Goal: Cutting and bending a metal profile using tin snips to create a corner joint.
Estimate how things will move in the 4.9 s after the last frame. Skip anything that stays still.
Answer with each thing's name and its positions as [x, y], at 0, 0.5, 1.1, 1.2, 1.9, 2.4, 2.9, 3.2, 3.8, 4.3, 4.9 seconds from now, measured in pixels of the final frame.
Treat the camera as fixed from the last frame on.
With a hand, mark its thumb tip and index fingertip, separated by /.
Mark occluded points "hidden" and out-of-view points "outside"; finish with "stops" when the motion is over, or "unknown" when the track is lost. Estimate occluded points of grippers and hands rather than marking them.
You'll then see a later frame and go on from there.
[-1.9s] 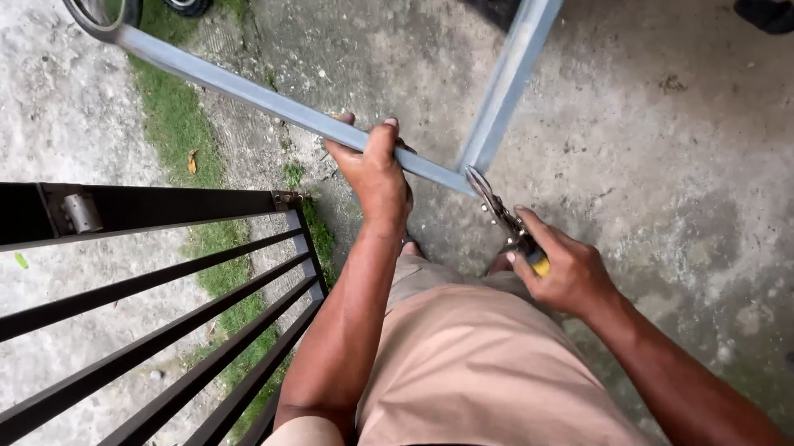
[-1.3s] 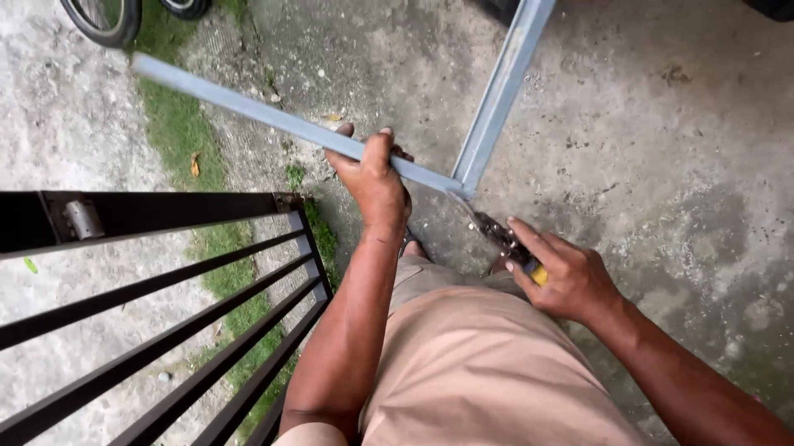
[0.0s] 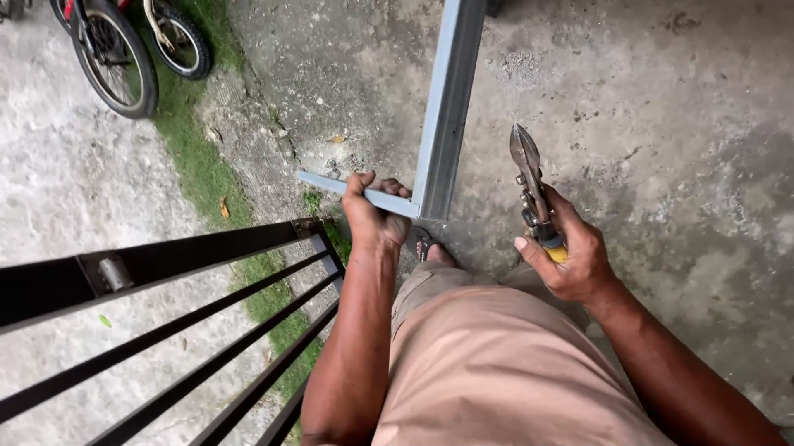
L-shaped galvanized metal profile: [444, 124] [466, 102] [496, 90] [497, 78] [412, 38] [355, 50] [368, 34] [367, 35] [359, 2] [357, 1] [333, 9]
yellow-handled tin snips: [536, 198] [542, 225] [576, 62] [575, 36] [484, 21] outside [435, 89] [429, 93] [430, 74] [431, 74] [394, 27]
left hand: [372, 174]/[378, 182] [437, 175]/[451, 173] [463, 177]/[480, 179] [458, 172]/[490, 181] [464, 175]/[428, 178] [422, 168]/[419, 170] [429, 154]/[417, 160] [431, 153]/[416, 157] [416, 144]/[405, 144] [409, 139]/[404, 139] [400, 135]/[400, 134]
right hand: [525, 237]/[540, 186] [525, 256]/[543, 207] [520, 138]/[541, 70] [517, 121]/[539, 48] [453, 91]/[471, 20] [500, 34]/outside [480, 122]/[433, 80] [472, 132]/[424, 85] [464, 114]/[418, 65] [453, 95]/[417, 50] [430, 81]/[379, 33]

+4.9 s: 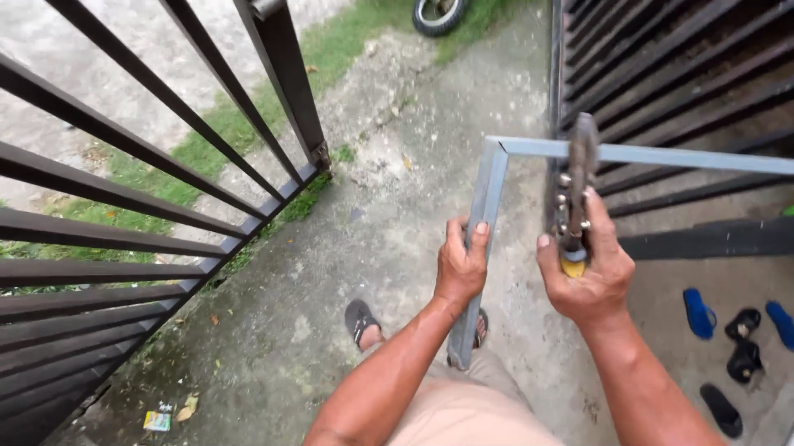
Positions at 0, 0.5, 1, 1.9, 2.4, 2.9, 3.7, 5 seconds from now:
L-shaped galvanized metal profile: [558, 149] [564, 149] [575, 197] [606, 190] [614, 187] [666, 193] [512, 205] [496, 300]
yellow-handled tin snips: [574, 201] [623, 256] [793, 221] [734, 218] [736, 215] [649, 320] [608, 409] [603, 435]
left hand: [482, 230]/[475, 228] [469, 220]/[462, 214] [467, 236]/[449, 197] [567, 209]/[545, 164] [572, 199]/[551, 164] [599, 234]/[576, 165] [442, 247]/[418, 186] [441, 364]/[409, 292]
right hand: [541, 240]/[568, 191] [591, 281]/[632, 241] [750, 277]/[739, 221] [704, 270]/[698, 218] [700, 264]/[714, 204] [621, 338]/[636, 310] [583, 410]/[598, 394] [573, 444]/[590, 426]

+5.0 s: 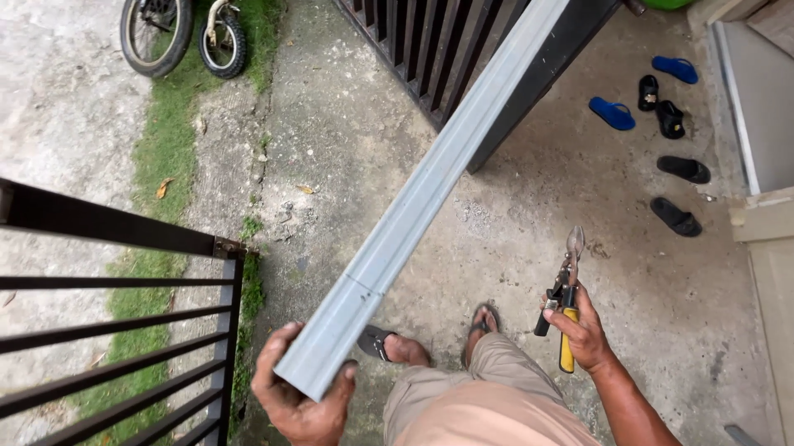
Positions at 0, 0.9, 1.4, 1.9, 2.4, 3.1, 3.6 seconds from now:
L-shaped galvanized metal profile: [362, 285] [378, 276] [362, 241] [329, 215] [310, 196] [308, 269] [339, 298]
yellow-handled tin snips: [567, 287] [692, 305] [663, 289] [638, 285] [639, 297] [640, 308] [618, 293]
left hand: [353, 374]/[279, 344] [378, 370]/[283, 358] [369, 340]/[353, 346] [352, 324]/[339, 331] [347, 312]/[340, 320] [332, 344]/[315, 345] [355, 362]/[321, 360]
right hand: [550, 313]/[555, 287] [679, 312]/[689, 291] [651, 305]/[651, 276] [627, 298]/[625, 272] [626, 307]/[627, 286] [625, 321]/[626, 303] [602, 312]/[603, 297]

